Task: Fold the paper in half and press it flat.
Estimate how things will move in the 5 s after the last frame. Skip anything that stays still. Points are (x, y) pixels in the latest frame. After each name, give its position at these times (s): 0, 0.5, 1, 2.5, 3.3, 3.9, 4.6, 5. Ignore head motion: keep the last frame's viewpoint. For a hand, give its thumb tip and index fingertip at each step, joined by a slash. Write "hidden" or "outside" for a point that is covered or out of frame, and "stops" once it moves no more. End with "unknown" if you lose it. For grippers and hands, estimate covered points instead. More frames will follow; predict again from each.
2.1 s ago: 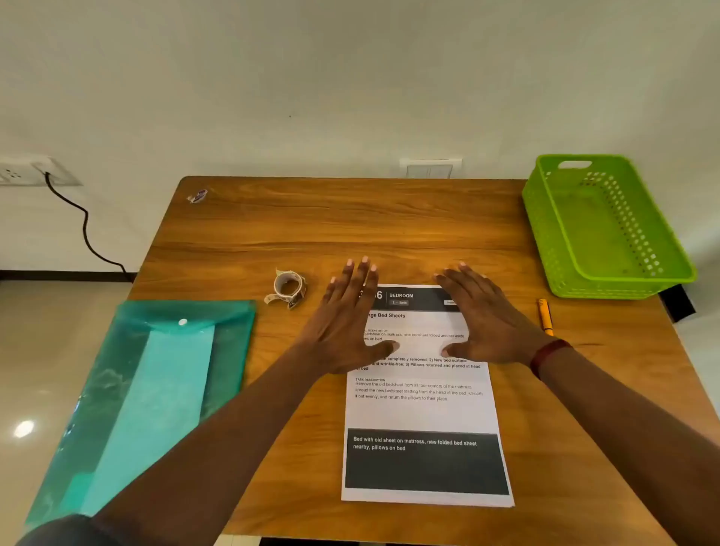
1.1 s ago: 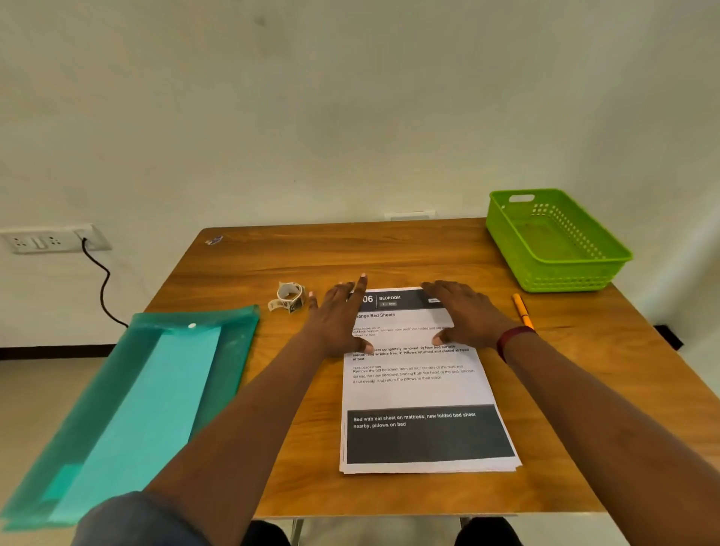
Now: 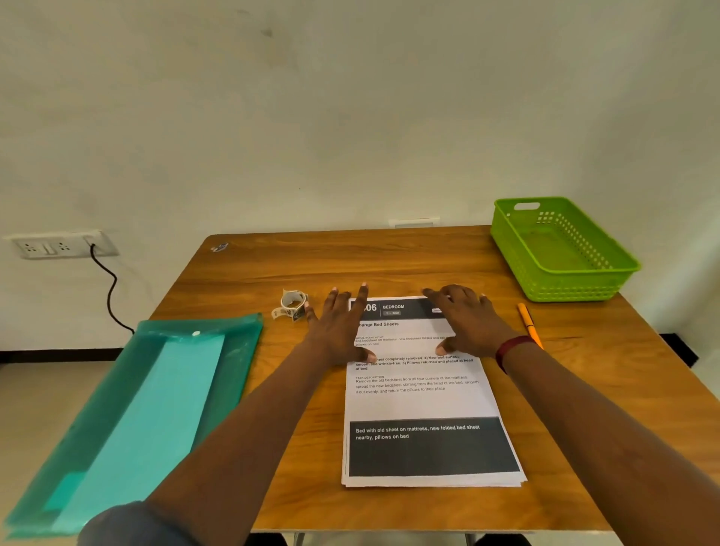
printed bedroom instruction sheet: (420, 387) (420, 388) (422, 398) (415, 397) (414, 399) (422, 403) (415, 398) (409, 389)
left hand: (376, 356)/(363, 282) (377, 359)/(364, 278) (376, 357)/(380, 315) (390, 361)/(378, 326) (378, 354)/(365, 324) (373, 358)/(368, 324) (358, 356)/(370, 333) (366, 377)/(373, 364)
right hand: (438, 350)/(429, 288) (436, 351)/(433, 285) (441, 354)/(432, 305) (411, 360)/(424, 324) (428, 356)/(430, 330) (427, 356)/(433, 315) (440, 351)/(447, 344) (444, 384)/(441, 368)

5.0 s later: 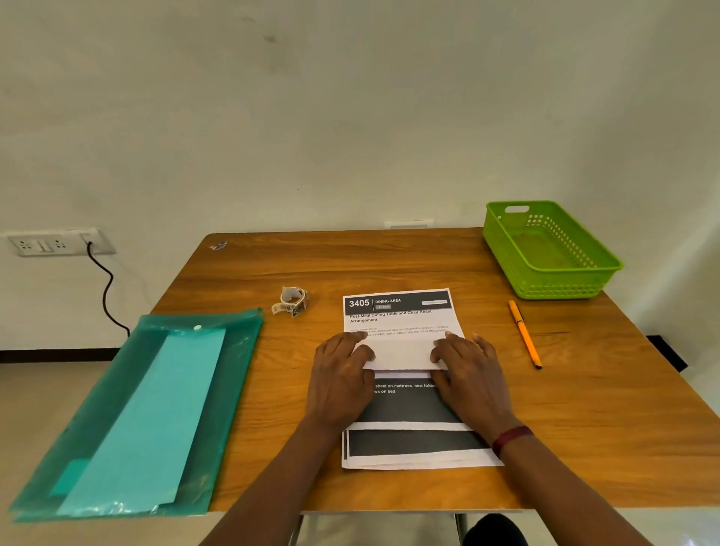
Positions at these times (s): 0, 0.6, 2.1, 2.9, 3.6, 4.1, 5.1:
left hand: (364, 370)/(371, 357) (391, 378)/(386, 339) (389, 380)/(382, 331) (387, 348)/(385, 328) (375, 397)/(376, 372) (391, 405)/(388, 361) (387, 402)/(371, 351)
right hand: (438, 377)/(435, 361) (407, 381)/(412, 338) (420, 378)/(425, 338) (445, 364)/(441, 334) (446, 396)/(437, 377) (414, 392)/(420, 373) (421, 393)/(432, 350)

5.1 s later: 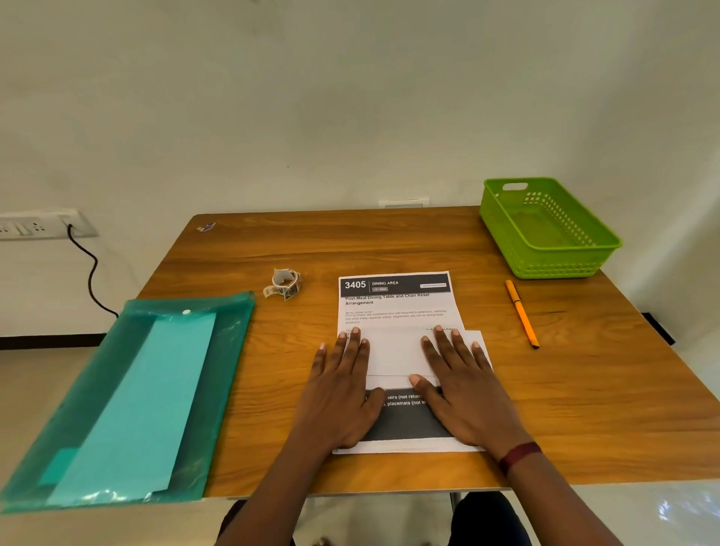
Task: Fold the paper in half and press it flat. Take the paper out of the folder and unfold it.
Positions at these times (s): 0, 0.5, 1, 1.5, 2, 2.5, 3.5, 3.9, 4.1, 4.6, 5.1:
printed bedroom instruction sheet: (405, 355) (401, 356) (319, 370) stops
white paper envelope: (140, 403) (140, 403) (140, 403) (140, 403) (140, 403) (140, 403) (140, 403) (140, 403) (142, 403) (136, 376) (73, 309)
translucent green plastic folder: (137, 396) (137, 396) (137, 396) (137, 396) (151, 406) (150, 410) (155, 404) (159, 400) (159, 400) (147, 397) (155, 403)
left hand: (382, 385)/(365, 333) (376, 379)/(354, 333) (318, 345)/(291, 304) (214, 355)/(190, 319) (106, 373)/(98, 379) (105, 370)/(89, 361) (100, 365)/(82, 353) (95, 366)/(83, 352) (92, 366)/(82, 353) (94, 365)/(81, 352) (98, 363)/(85, 358)
right hand: (417, 375)/(428, 331) (421, 373)/(432, 333) (377, 339)/(380, 297) (264, 376)/(266, 335) (192, 339)/(189, 326) (192, 324)/(198, 321) (199, 282)/(193, 278) (192, 307)/(190, 309) (197, 306)/(187, 311) (184, 296)/(188, 297) (158, 234)/(141, 233)

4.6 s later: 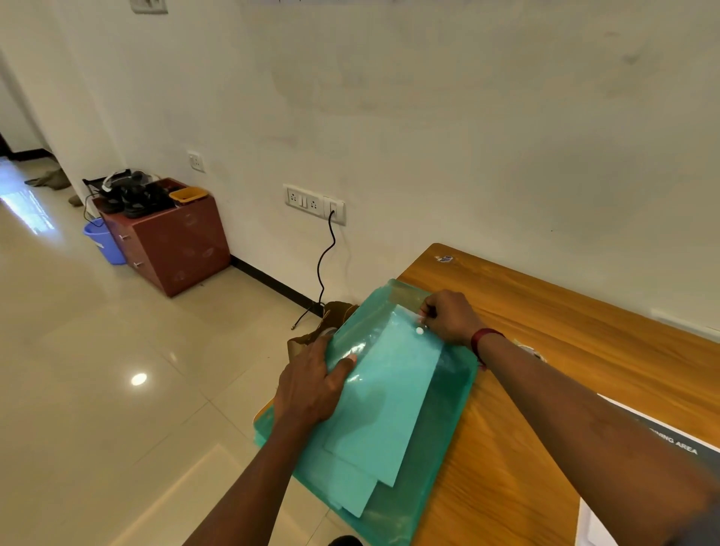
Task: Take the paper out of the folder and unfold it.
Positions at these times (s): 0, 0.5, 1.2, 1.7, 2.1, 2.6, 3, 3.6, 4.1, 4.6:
white paper envelope: (388, 392) (419, 330) (428, 313) (518, 370) (692, 543) outside outside outside outside outside
translucent green plastic folder: (374, 408) (374, 414) (374, 428) (378, 417) stops
left hand: (350, 353)/(335, 330) (352, 353)/(333, 335) (346, 350)/(331, 326) (416, 361)/(381, 300) (616, 540)/(617, 420) outside/(631, 461) outside/(635, 475) (593, 515)/(603, 486) (591, 502)/(595, 478) (601, 537)/(642, 473)
right hand: (421, 321)/(424, 323) (447, 264)/(435, 258) (495, 234)/(487, 228) (588, 357)/(594, 349) (718, 519)/(718, 506) outside outside outside outside outside

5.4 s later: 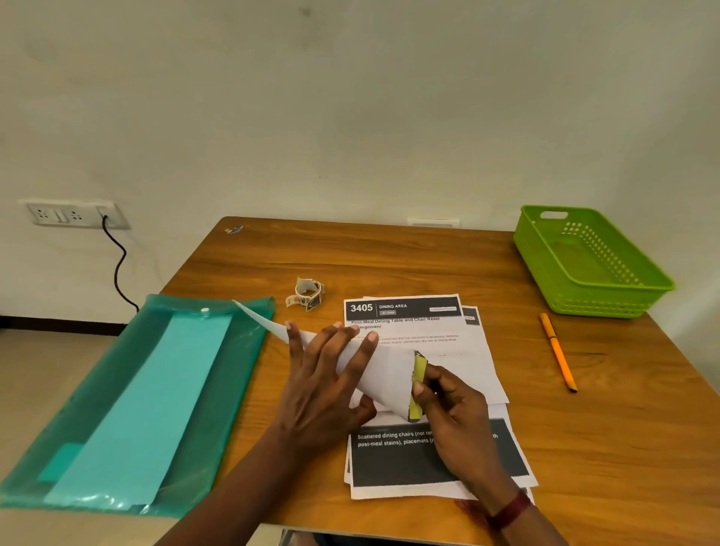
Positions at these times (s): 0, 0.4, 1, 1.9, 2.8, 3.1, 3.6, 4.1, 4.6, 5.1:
printed bedroom instruction sheet: (470, 371) (470, 371) (470, 371) (411, 384) (466, 349) (457, 357) (455, 359) (446, 360) (451, 336) (458, 339)
white paper envelope: (360, 360) (357, 348) (359, 345) (336, 346) (328, 348) (330, 350) (336, 348) (357, 355) (352, 344) (371, 343)
left hand: (374, 399)/(368, 330) (376, 389)/(369, 303) (361, 386)/(369, 301) (354, 370)/(341, 311) (350, 380)/(321, 310) (355, 386)/(329, 307) (359, 390)/(338, 307) (377, 400)/(361, 317) (375, 382)/(354, 301) (399, 384)/(379, 298)
right hand: (412, 385)/(408, 364) (397, 361)/(394, 343) (440, 340)/(437, 324) (430, 376)/(432, 339) (510, 348)/(510, 333) (495, 353)/(489, 339) (481, 340)/(473, 334) (453, 329)/(447, 319) (509, 347)/(512, 331) (491, 356)/(500, 336)

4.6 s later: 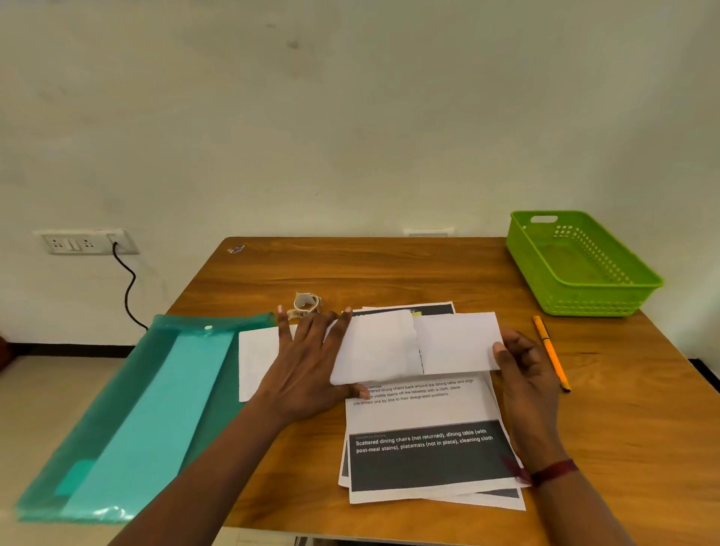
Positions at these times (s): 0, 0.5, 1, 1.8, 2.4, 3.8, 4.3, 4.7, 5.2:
printed bedroom instruction sheet: (450, 343) (461, 346) (466, 345) hidden hidden hidden hidden hidden hidden
white paper envelope: (347, 353) (365, 352) (379, 348) (391, 343) (416, 306) (420, 319) (421, 318) (418, 314) (415, 294)
left hand: (370, 390)/(347, 312) (392, 391)/(370, 308) (407, 388)/(382, 306) (421, 378)/(392, 300) (444, 296)/(374, 235) (416, 230)/(413, 232) (397, 237)/(400, 234) (373, 229)/(379, 227) (352, 278)/(358, 268)
right hand: (498, 350)/(501, 334) (480, 360)/(489, 340) (467, 368)/(468, 336) (456, 350)/(469, 324) (464, 255)/(482, 218) (439, 231)/(451, 215) (475, 230)/(472, 199) (436, 275)/(444, 242) (451, 302)/(444, 293)

